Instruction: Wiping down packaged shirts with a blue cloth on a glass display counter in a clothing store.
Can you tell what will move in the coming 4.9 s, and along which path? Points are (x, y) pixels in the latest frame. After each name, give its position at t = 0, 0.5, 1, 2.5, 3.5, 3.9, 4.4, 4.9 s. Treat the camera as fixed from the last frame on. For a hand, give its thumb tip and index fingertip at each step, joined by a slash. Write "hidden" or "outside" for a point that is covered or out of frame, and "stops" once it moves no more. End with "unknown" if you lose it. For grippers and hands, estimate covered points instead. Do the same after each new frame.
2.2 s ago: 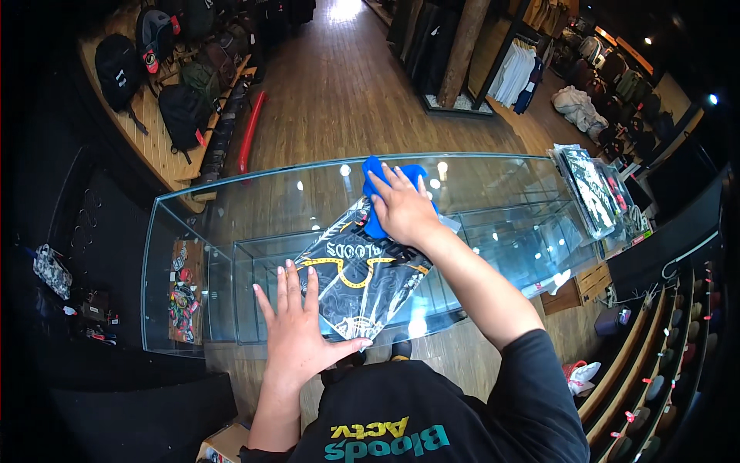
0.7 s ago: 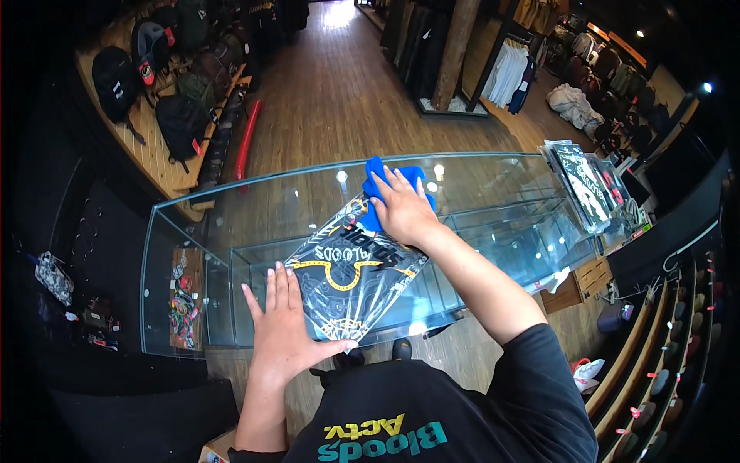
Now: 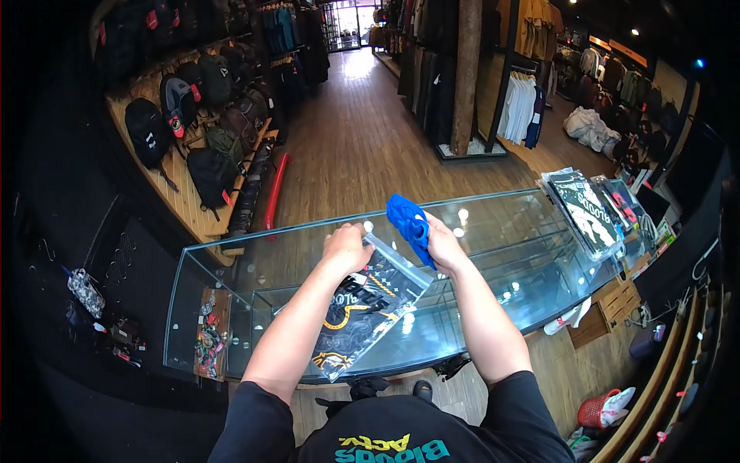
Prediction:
blue cloth: (409, 226) (387, 250) (391, 274) (363, 266) (407, 256) (397, 279) (350, 290) (449, 231)
packaged black and yellow printed garment: (361, 307) (355, 309) (346, 297) (350, 302) (359, 297) (359, 298) (371, 291) (363, 299)
left hand: (372, 246)/(364, 236) (372, 234)/(372, 231) (361, 218)/(359, 218) (339, 331)/(315, 293) (353, 340)/(312, 296) (360, 354)/(313, 300) (359, 356)/(314, 302) (356, 369)/(330, 308)
right hand: (413, 215)/(400, 207) (374, 239)/(373, 231) (379, 261)/(384, 262) (354, 276)/(358, 244) (405, 271)/(395, 251) (398, 303)/(388, 278) (345, 318)/(336, 292) (433, 237)/(446, 216)

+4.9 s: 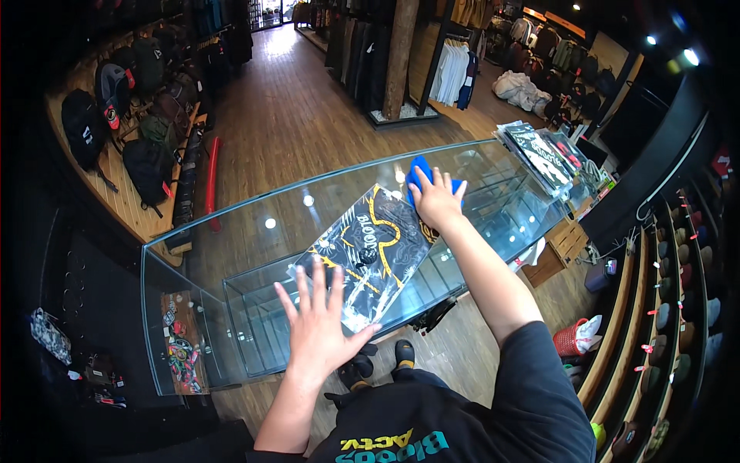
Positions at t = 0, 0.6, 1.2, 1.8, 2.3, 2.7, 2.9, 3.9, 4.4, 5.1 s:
blue cloth: (425, 179) (436, 195) stops
packaged black and yellow printed garment: (368, 252) (404, 286) (546, 247) (537, 151) (518, 163) (536, 158) stops
left hand: (376, 327)/(334, 269) (355, 317)/(373, 302) (527, 244)/(523, 231) (525, 135)/(512, 127) (510, 164)/(505, 150) (532, 186)/(522, 164) (526, 246)/(518, 227) outside outside outside
right hand: (410, 187)/(418, 167) (408, 323)/(389, 305) (562, 251)/(556, 240) (555, 148)/(552, 139) (529, 161)/(532, 145) (540, 161)/(541, 142) (533, 227)/(527, 200) outside outside outside

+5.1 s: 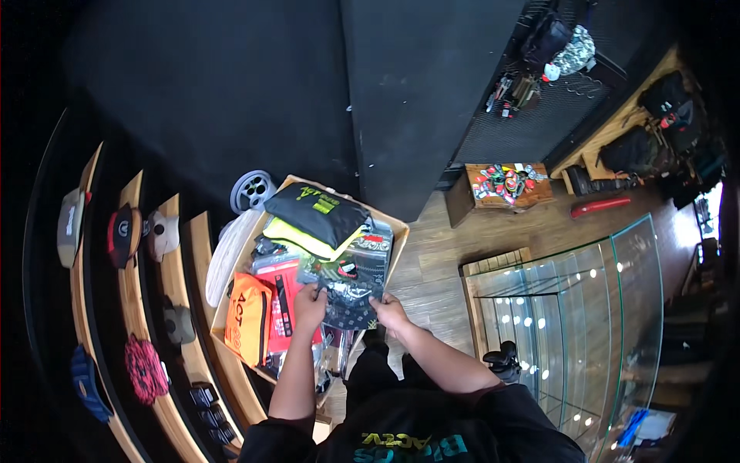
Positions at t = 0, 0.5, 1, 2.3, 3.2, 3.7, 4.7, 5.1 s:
blue cloth: (632, 427) (632, 427) (632, 427) (640, 340) (643, 363) (647, 369) (649, 351) (646, 376)
packaged black paisley garment: (348, 301) (492, 292) (670, 371) (645, 366) (657, 375) stops
left hand: (325, 290)/(324, 288) (447, 269)/(458, 250) (659, 336)/(670, 319) (584, 400)/(602, 386) (608, 380)/(629, 348) (601, 383)/(630, 341) stops
right hand: (367, 296)/(365, 296) (488, 299)/(493, 273) (652, 379)/(667, 366) (627, 354)/(637, 341) (631, 379)/(642, 366) (629, 383)/(643, 367) (633, 366)/(641, 347) (637, 391)/(646, 375)

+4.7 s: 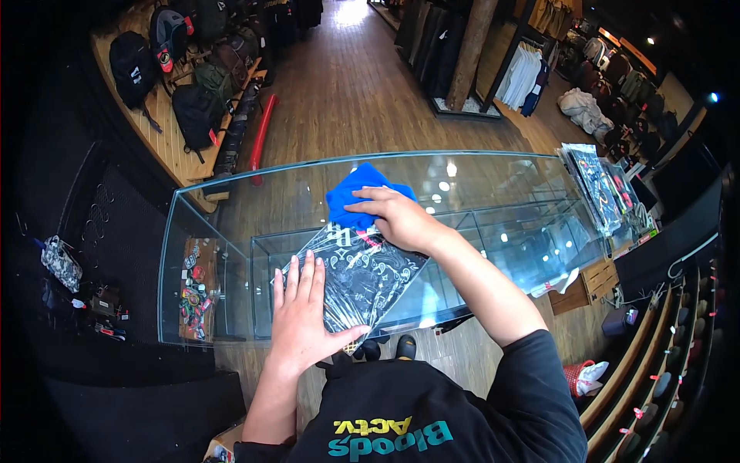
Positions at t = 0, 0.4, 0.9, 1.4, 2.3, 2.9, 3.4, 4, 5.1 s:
blue cloth: (363, 193) (404, 203) (407, 215) (392, 214) (384, 262) (369, 246) (449, 189) (481, 176) (380, 188)
packaged black paisley garment: (361, 266) (364, 257) (351, 248) (371, 252) (366, 251) (360, 248) (372, 254) (341, 241) (352, 258)
left hand: (364, 329)/(315, 261) (365, 328)/(316, 261) (377, 307)/(312, 260) (371, 315)/(332, 277) (385, 337)/(332, 281) (384, 334)/(329, 280) (392, 340)/(405, 306) (296, 277)/(221, 240) (354, 322)/(303, 274)
right hand: (384, 220)/(354, 208) (430, 216)/(404, 201) (437, 230)/(410, 210) (408, 242)/(385, 215) (412, 293)/(384, 282) (401, 266)/(371, 256) (464, 189)/(455, 176) (479, 193)/(483, 169) (381, 211)/(385, 197)

